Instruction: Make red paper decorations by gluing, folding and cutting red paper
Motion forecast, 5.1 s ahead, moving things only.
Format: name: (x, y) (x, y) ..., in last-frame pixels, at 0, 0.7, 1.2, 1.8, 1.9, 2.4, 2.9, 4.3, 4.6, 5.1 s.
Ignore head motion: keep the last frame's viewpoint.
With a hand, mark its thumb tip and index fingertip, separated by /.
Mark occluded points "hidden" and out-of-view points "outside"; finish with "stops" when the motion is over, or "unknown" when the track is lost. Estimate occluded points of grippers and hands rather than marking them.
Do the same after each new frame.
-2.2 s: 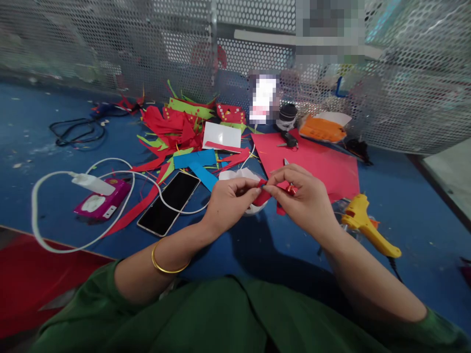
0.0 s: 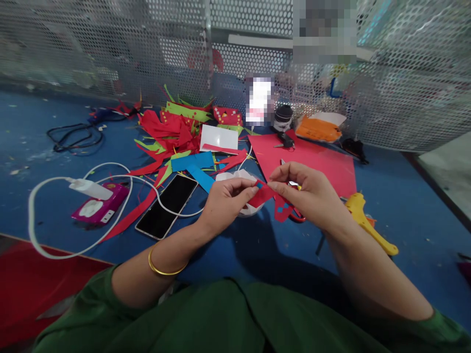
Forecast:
red paper decoration with blue diamonds: (271, 194) (267, 199) (268, 198) (268, 200) (268, 201) (268, 200) (272, 194) (272, 184) stops
yellow hot glue gun: (365, 222) (365, 222) (365, 222) (365, 222) (365, 222) (365, 222) (365, 222) (397, 243) (296, 233) (291, 228)
tiny blue paper diamond: (260, 185) (261, 190) (256, 191) (261, 190) (261, 190) (262, 189) (259, 184) (255, 176) stops
left hand: (261, 189)/(261, 189) (261, 189)/(258, 196) (258, 179)/(257, 197) (262, 188)/(255, 198) (262, 188)/(254, 199) (262, 187)/(256, 196) (265, 192)/(259, 197) (258, 188)/(257, 190) stops
right hand: (269, 183)/(271, 181) (267, 189)/(267, 187) (269, 188)/(269, 185) (268, 189)/(269, 187) (268, 190)/(268, 187) (268, 189)/(268, 187) (275, 180)/(277, 178) (362, 233)/(346, 221) (275, 235)/(276, 226) (272, 230)/(276, 229)

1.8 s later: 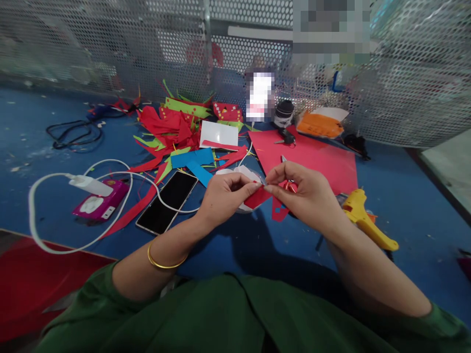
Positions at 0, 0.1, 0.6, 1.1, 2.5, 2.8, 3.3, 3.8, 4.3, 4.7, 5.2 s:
red paper decoration with blue diamonds: (268, 196) (268, 196) (268, 196) (272, 189) (273, 179) stops
yellow hot glue gun: (364, 217) (364, 217) (364, 217) (364, 217) (400, 239) (295, 229) (290, 223) stops
tiny blue paper diamond: (261, 185) (261, 185) (263, 184) (259, 179) (255, 172) stops
left hand: (262, 184)/(255, 194) (262, 184)/(254, 195) (262, 183)/(256, 192) (265, 187)/(258, 193) (258, 184)/(257, 185) stops
right hand: (269, 185)/(269, 183) (268, 185)/(269, 183) (268, 184)/(268, 183) (275, 175)/(277, 174) (363, 228)/(346, 216) (275, 230)/(276, 222) (272, 226)/(276, 225) (271, 225)/(277, 226) (270, 224)/(278, 228) stops

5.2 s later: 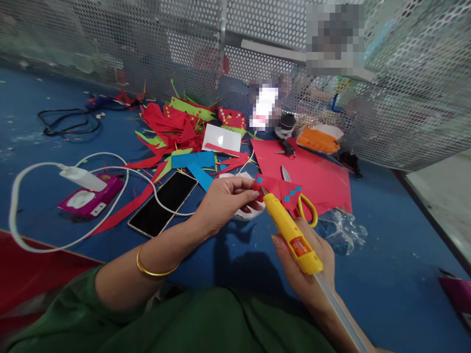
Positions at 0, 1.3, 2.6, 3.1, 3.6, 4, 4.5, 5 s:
red paper decoration with blue diamonds: (276, 187) (277, 189) (277, 189) (276, 188) (273, 187) (270, 181) (264, 171) (250, 159)
yellow hot glue gun: (292, 232) (291, 233) (293, 233) (294, 235) (298, 239) (348, 225) (351, 220) (357, 229)
tiny blue paper diamond: (260, 179) (260, 180) (259, 181) (259, 180) (259, 181) (254, 172) (248, 164) (232, 154)
left hand: (261, 193)/(263, 191) (261, 193)/(261, 178) (263, 193)/(262, 178) (263, 193)/(260, 178) (262, 194)/(260, 179) (260, 185)/(254, 173) (254, 177)/(249, 170) (237, 167)/(235, 160)
right hand: (274, 234)/(280, 240) (273, 235)/(284, 244) (273, 234)/(285, 245) (274, 238)/(283, 244) (279, 235)/(287, 236) (321, 226)/(322, 223) (349, 229)/(352, 218) (341, 221)/(341, 207)

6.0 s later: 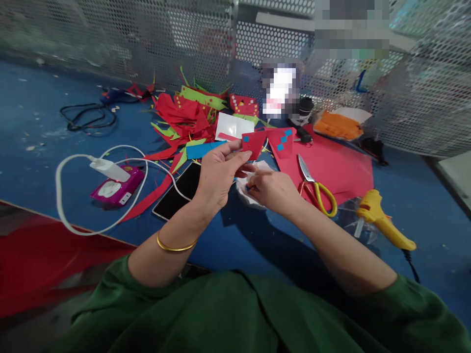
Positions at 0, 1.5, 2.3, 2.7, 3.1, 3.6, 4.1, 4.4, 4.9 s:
red paper decoration with blue diamonds: (267, 140) (296, 173) (305, 189) (302, 187) (298, 184) (300, 184) (303, 179) (303, 179) (306, 192)
tiny blue paper diamond: (246, 139) (280, 162) (297, 176) (289, 175) (288, 175) (291, 173) (291, 171) (292, 172) (295, 181)
tiny blue paper diamond: hidden (313, 185) (302, 189) (297, 191) (292, 192) (292, 193) (292, 191) (293, 191) (310, 190)
left hand: (253, 151)/(252, 147) (282, 176)/(278, 162) (297, 193)/(281, 192) (291, 194)/(285, 196) (291, 195)/(288, 194) (290, 193)/(288, 196) (292, 191)/(290, 193) (293, 192)/(290, 196) (290, 199)/(290, 204)
right hand: (246, 186)/(250, 189) (320, 185)/(314, 189) (307, 188)/(303, 192) (334, 177)/(329, 180) (299, 189)/(295, 193) (303, 188)/(298, 188) (299, 190)/(296, 192) (298, 190)/(296, 192) (314, 188)/(315, 196)

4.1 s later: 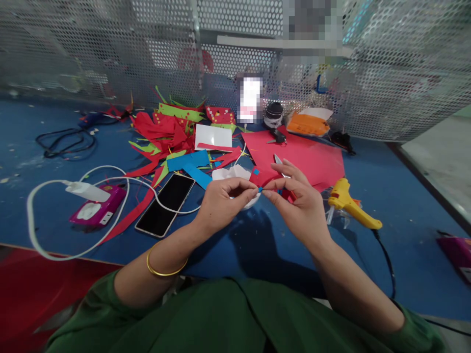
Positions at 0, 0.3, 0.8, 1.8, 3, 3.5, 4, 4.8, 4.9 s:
red paper decoration with blue diamonds: (267, 178) (267, 178) (272, 190) (268, 198) (270, 200) (270, 199) (269, 200) stops
tiny blue paper diamond: (256, 173) (257, 173) (262, 181) (262, 188) stops
tiny blue paper diamond: (260, 190) (261, 191) (275, 188) (262, 194) stops
left hand: (259, 190)/(258, 193) (259, 192)/(259, 195) (259, 198)/(260, 202) (258, 197)/(260, 200) (260, 198)/(258, 204) (261, 195)/(257, 203) (266, 197)/(258, 201) (261, 191)/(256, 206) (260, 187)/(256, 206)
right hand: (265, 189)/(264, 191) (265, 189)/(264, 191) (278, 185)/(280, 192) (269, 193)/(269, 199) (263, 194)/(268, 186) stops

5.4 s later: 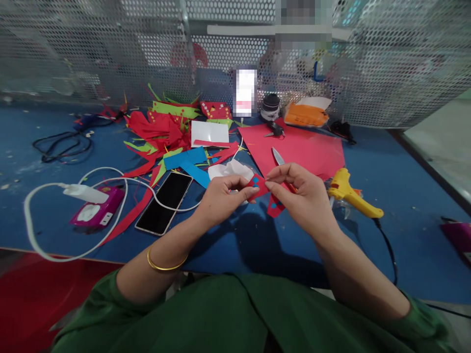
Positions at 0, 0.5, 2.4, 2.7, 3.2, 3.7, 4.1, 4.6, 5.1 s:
red paper decoration with blue diamonds: (266, 191) (265, 179) (258, 169) (257, 164) stops
yellow hot glue gun: (350, 192) (350, 192) hidden (292, 199) (286, 211) stops
tiny blue paper diamond: (255, 180) (249, 168) (239, 164) stops
tiny blue paper diamond: (256, 185) (252, 173) (244, 170) stops
left hand: (260, 187)/(254, 199) (254, 183)/(251, 189) (251, 178)/(249, 184) stops
right hand: (267, 183)/(268, 179) (310, 166)/(307, 158) unknown

